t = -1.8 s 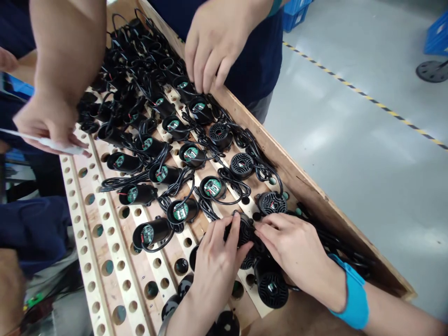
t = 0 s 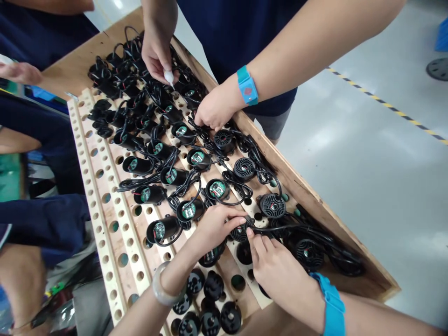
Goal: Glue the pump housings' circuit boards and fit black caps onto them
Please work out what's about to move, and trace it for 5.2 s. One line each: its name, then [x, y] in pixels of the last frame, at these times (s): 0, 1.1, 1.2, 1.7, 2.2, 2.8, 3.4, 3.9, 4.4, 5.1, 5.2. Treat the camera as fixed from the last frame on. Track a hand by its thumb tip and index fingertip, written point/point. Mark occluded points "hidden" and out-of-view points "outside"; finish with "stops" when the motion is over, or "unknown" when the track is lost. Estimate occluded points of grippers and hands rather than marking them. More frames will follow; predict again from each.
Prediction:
right hand: [264, 259]/[248, 234] [244, 233]/[240, 233] [245, 233]/[240, 234] [245, 235]/[240, 236] [241, 235]/[240, 238] [236, 234]/[241, 238] [240, 233]/[241, 236] [242, 233]/[238, 231] stops

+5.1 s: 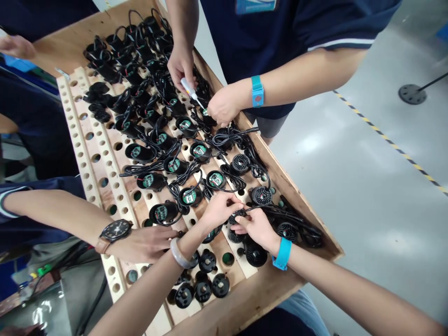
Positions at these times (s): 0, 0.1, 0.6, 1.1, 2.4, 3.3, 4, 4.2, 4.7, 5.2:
round black grille cap: [238, 218] [238, 217] [237, 219] [237, 217] [238, 218] [232, 214] [232, 216] [233, 218] [235, 218] [229, 221]
left hand: [241, 204]/[241, 207] [242, 204]/[241, 207] [243, 205]/[242, 208] [240, 207]/[242, 207] [245, 206]/[241, 206] [231, 221]/[242, 204] [239, 217]/[241, 208] [241, 212]/[241, 207] [239, 207]/[242, 205] [158, 207]/[163, 191]
right hand: [235, 218]/[232, 213] [234, 218]/[232, 214] [234, 219]/[232, 216] [236, 219]/[233, 216] [235, 219]/[232, 217] [233, 220]/[232, 216] [230, 221]/[232, 220] [231, 221]/[233, 218] [230, 222]/[233, 218] [227, 228]/[236, 222]

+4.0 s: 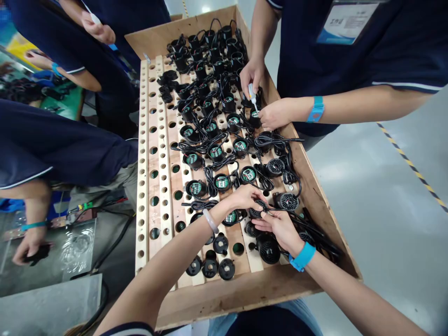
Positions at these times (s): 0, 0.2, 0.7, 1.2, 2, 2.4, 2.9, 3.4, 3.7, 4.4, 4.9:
left hand: [264, 212]/[268, 205] [268, 208]/[267, 204] [265, 203]/[267, 203] [203, 180]/[207, 169] [255, 205]/[263, 198] [264, 201]/[264, 204] [264, 206]/[268, 205] [251, 212]/[269, 200] [263, 206]/[265, 202] [249, 185]/[251, 166] [250, 182]/[244, 165]
right hand: [257, 212]/[257, 212] [257, 212]/[258, 211] [257, 212]/[257, 211] [256, 216]/[260, 216] [256, 212]/[258, 211] [257, 210]/[259, 211] [258, 211]/[258, 210] [261, 214]/[258, 212] [257, 217]/[258, 211] [260, 189]/[261, 189] [261, 167]/[261, 172]

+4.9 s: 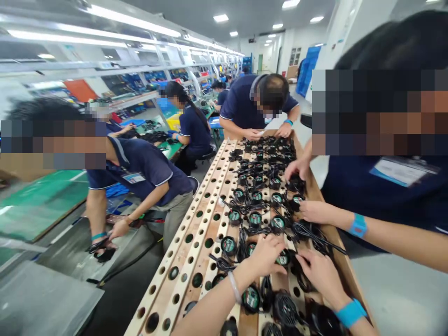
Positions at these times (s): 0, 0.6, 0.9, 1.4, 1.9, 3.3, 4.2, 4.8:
small white glue bottle: [223, 203] [241, 217] [254, 226] [266, 246] [270, 248] [275, 248] stops

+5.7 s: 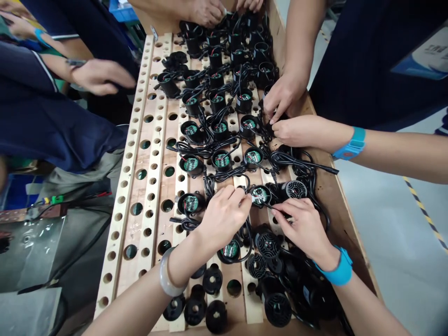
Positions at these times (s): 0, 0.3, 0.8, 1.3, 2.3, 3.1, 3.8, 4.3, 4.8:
small white glue bottle: [249, 194] [250, 195] [249, 193] [250, 193] [250, 194] [228, 190] [161, 153] stops
round black grille cap: [174, 306] [174, 306] [174, 306] [174, 306] [174, 306] [174, 306] [174, 306] [174, 306] [146, 292]
left hand: [244, 201]/[249, 198] [247, 202]/[250, 198] [247, 203]/[251, 199] [248, 202]/[251, 198] [246, 205]/[248, 204] [226, 195]/[226, 188] [163, 160]/[153, 148] [145, 264]/[158, 245] [154, 293]/[160, 273]
right hand: [274, 210]/[272, 211] [275, 209]/[272, 210] [275, 209]/[272, 211] [274, 209]/[272, 212] [274, 210]/[272, 212] [274, 211]/[272, 212] [273, 215]/[271, 215] [279, 222]/[277, 213] [277, 227]/[278, 213]

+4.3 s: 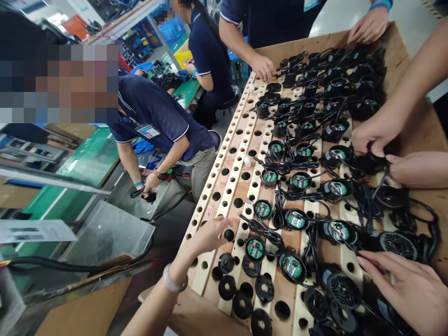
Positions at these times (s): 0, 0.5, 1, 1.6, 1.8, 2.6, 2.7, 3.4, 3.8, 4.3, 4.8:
round black grille cap: [226, 263] [225, 258] [315, 251] [332, 247] [346, 251] [341, 225] [339, 227] [342, 227] [344, 228] [347, 229] [348, 227]
left hand: [222, 238]/[232, 229] [228, 264]/[232, 251] [331, 271]/[327, 240] [332, 254]/[339, 238] [340, 258]/[356, 244] [350, 233]/[338, 210] [349, 238]/[342, 214] [341, 238]/[344, 215] [342, 238]/[347, 217] [345, 236]/[355, 216] [344, 234]/[357, 216]
right hand: [363, 266]/[359, 256] [365, 271]/[367, 257] [377, 242]/[367, 241] [376, 244]/[369, 245] [355, 261]/[363, 256] [366, 231]/[368, 236] [367, 230]/[367, 237] [367, 234]/[364, 245] [365, 235]/[363, 245] [369, 235]/[365, 245] [370, 234]/[365, 243]

